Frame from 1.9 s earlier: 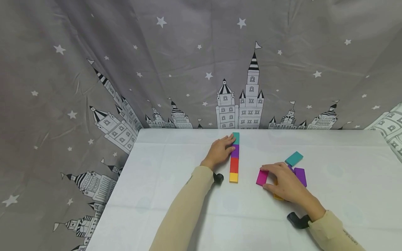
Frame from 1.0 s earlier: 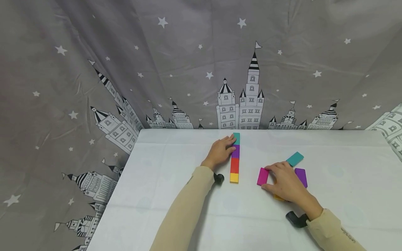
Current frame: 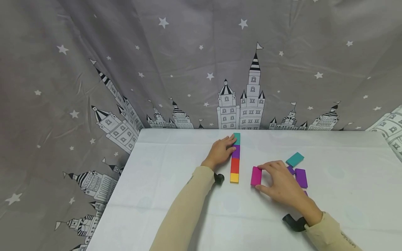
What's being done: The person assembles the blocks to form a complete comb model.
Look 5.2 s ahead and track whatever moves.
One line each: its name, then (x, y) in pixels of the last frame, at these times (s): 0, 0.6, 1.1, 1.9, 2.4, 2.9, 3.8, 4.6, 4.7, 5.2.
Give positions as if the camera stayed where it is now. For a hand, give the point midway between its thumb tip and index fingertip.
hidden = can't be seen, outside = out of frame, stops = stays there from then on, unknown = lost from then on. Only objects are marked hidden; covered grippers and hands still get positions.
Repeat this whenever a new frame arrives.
magenta block: (256, 176) (245, 184) (240, 188) (235, 194) stops
right hand: (249, 177) (238, 183) (232, 188) (228, 193) (228, 193) (228, 191) (254, 182) (274, 185) (274, 185) (273, 190)

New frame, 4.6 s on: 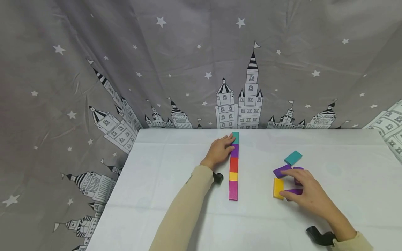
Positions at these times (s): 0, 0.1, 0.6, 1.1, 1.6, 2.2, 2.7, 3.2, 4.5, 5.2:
yellow block: (278, 188) (278, 188) (278, 188) (278, 188) (279, 188) (273, 187) (263, 190) (253, 195) (235, 213) (235, 212)
right hand: (272, 183) (273, 183) (271, 188) (270, 190) (270, 190) (265, 188) (256, 192) (245, 197) (227, 212) (225, 212)

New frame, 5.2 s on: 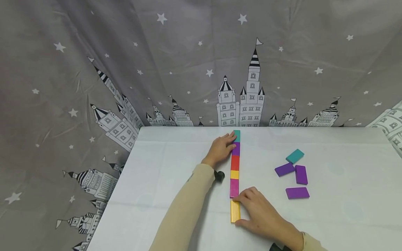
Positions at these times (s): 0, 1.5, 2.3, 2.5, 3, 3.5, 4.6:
teal block: (295, 156) (295, 156) (295, 156) (295, 156) (295, 156) (295, 156) (288, 150)
right hand: (226, 210) (258, 178) (283, 157) (287, 153) (288, 151) (289, 154) (284, 150)

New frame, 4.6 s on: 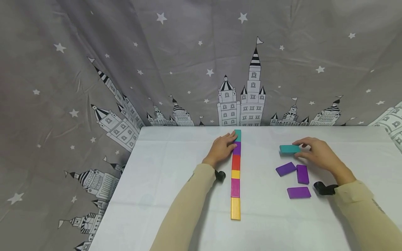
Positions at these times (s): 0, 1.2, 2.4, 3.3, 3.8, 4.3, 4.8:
teal block: (290, 149) (260, 136) (252, 134) stops
right hand: (286, 149) (256, 137) (247, 134) (245, 134) (245, 133) (254, 128) (271, 135)

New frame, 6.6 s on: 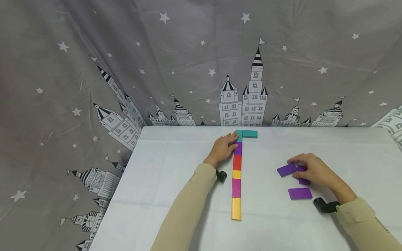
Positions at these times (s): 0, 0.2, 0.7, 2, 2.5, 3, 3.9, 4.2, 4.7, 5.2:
dark purple block: (287, 169) (287, 170) (286, 167) (266, 150) (260, 148) (255, 146) (250, 145) stops
right hand: (281, 169) (281, 169) (280, 167) (262, 150) (256, 148) (250, 146) (246, 145) (246, 145) (246, 144) (260, 141)

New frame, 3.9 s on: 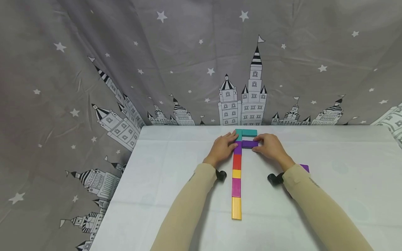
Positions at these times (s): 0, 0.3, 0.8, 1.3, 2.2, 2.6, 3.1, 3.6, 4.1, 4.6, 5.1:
right hand: (246, 144) (245, 144) (246, 143) (260, 140) (290, 151) (297, 160) (295, 167) (294, 168) (298, 170) (296, 172) (294, 170)

